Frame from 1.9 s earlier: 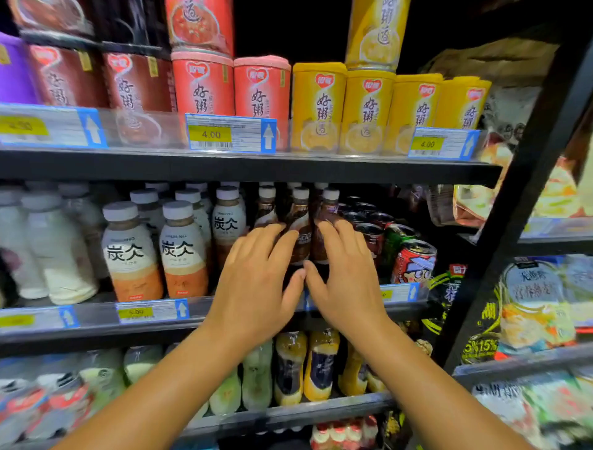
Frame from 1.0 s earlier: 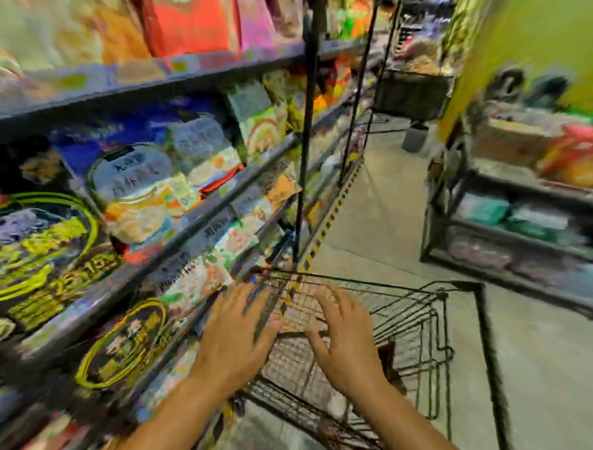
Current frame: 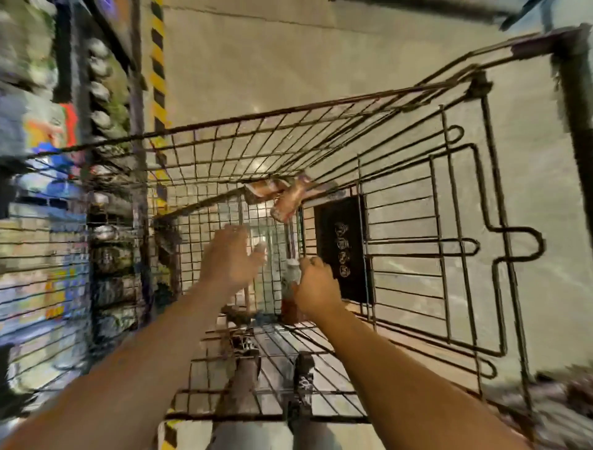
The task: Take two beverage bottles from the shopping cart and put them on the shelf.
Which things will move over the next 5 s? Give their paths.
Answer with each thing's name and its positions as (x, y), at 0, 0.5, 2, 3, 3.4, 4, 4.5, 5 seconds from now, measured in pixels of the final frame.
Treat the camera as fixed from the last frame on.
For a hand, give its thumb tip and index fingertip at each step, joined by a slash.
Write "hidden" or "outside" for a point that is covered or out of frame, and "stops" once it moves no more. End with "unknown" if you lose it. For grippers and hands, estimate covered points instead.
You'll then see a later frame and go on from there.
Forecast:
left hand: (265, 243)/(248, 229) (259, 211)/(259, 188) unknown
right hand: (295, 282)/(300, 262) (291, 287)/(294, 281) unknown

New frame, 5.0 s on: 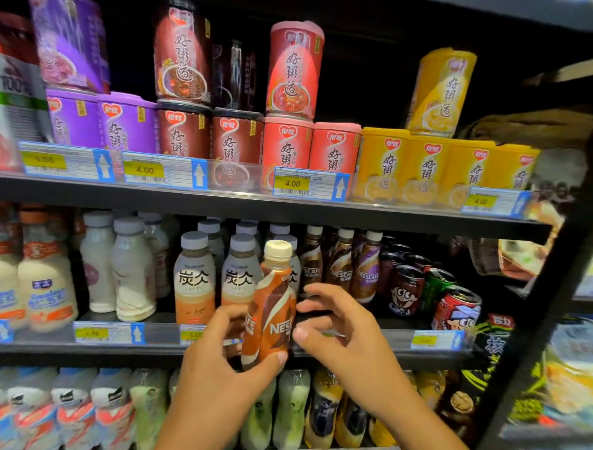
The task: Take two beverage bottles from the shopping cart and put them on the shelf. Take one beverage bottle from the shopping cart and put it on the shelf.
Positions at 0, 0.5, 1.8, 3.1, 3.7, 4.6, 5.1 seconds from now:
brown Nescafe bottle: (270, 306) (354, 287) (318, 281) hidden hidden hidden hidden
left hand: (285, 362)/(265, 317) (319, 353)/(311, 316) (301, 376)/(303, 329) outside outside outside outside
right hand: (295, 328)/(303, 290) (348, 310)/(361, 284) (309, 296)/(333, 300) outside outside outside outside

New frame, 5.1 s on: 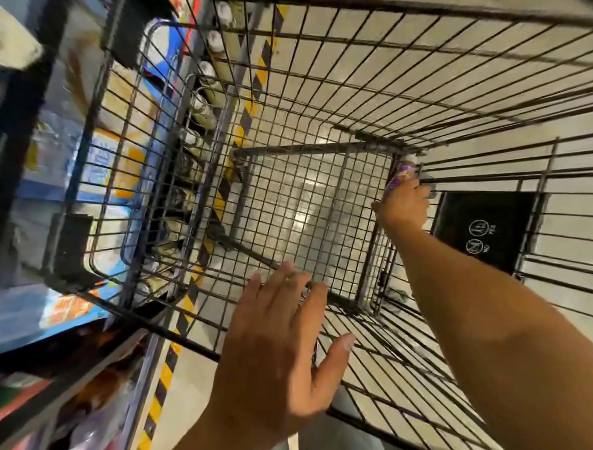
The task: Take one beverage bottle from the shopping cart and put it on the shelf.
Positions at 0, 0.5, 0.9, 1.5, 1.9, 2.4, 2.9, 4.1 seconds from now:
purple and brown Nescafe bottle: (400, 181) (386, 201) (513, 164) hidden hidden hidden hidden hidden
left hand: (342, 330)/(318, 288) (366, 335)/(344, 278) outside/(304, 320) unknown
right hand: (371, 206)/(409, 188) (369, 215)/(384, 209) (457, 248)/(554, 140) unknown

